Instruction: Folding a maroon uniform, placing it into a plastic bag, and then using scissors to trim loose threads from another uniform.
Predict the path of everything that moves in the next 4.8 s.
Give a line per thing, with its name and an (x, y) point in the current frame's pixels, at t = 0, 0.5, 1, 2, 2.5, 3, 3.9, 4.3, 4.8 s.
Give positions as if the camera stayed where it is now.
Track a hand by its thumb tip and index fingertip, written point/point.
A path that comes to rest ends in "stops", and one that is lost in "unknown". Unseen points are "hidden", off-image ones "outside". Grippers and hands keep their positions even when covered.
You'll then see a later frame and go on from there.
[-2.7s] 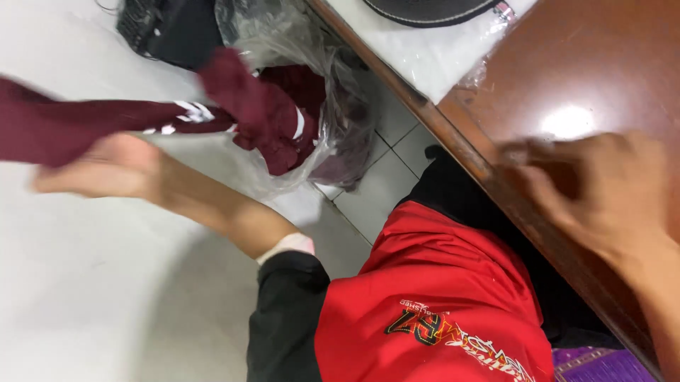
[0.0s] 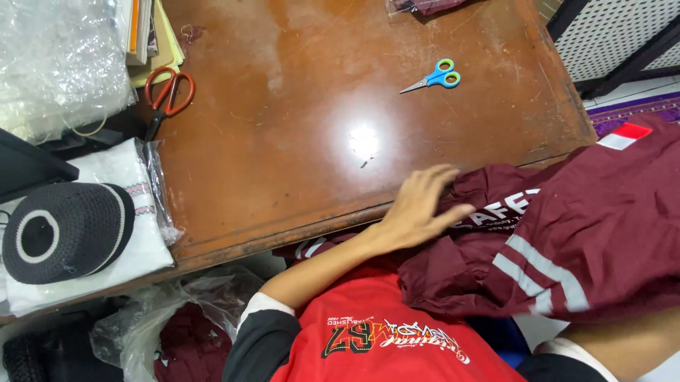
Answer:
maroon uniform with reflective stripes: (552, 233) (566, 261) (467, 211) (505, 186) (524, 174) (335, 156) (317, 141) (360, 167) (358, 174)
left hand: (470, 213)/(460, 171) (502, 240)/(518, 208) (469, 204)/(453, 204) (512, 242)/(540, 128) (470, 185)/(482, 170) (251, 108)/(255, 105) (196, 34)/(184, 50) (258, 129)/(256, 135) (281, 158)/(253, 133)

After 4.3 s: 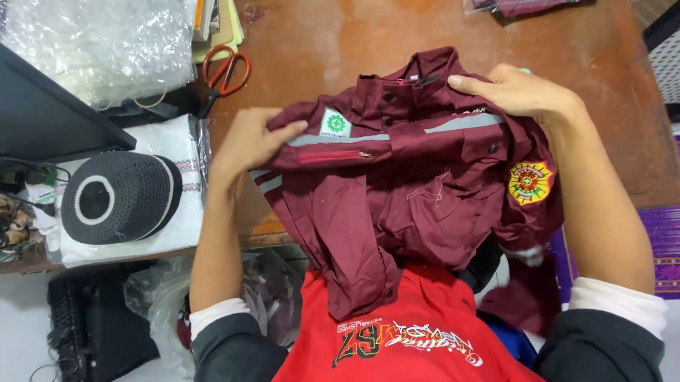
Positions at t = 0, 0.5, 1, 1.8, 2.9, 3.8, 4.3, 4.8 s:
maroon uniform with reflective stripes: (404, 175) (400, 181) (396, 182) (388, 183) (384, 179) (387, 180) (388, 178) (393, 181)
left hand: (304, 123)/(301, 128) (322, 153)/(297, 124) (370, 148)/(328, 110) (372, 122)/(343, 92) (349, 92)/(353, 88) (302, 66)/(299, 74) (277, 61)/(264, 68) (263, 6)/(255, 9)
right hand: (450, 79)/(484, 93) (432, 95)/(445, 69) (377, 115)/(393, 101) (354, 88)/(382, 100) (377, 88)/(397, 95) (377, 85)/(399, 88) (377, 85)/(402, 85) (382, 90)/(401, 93)

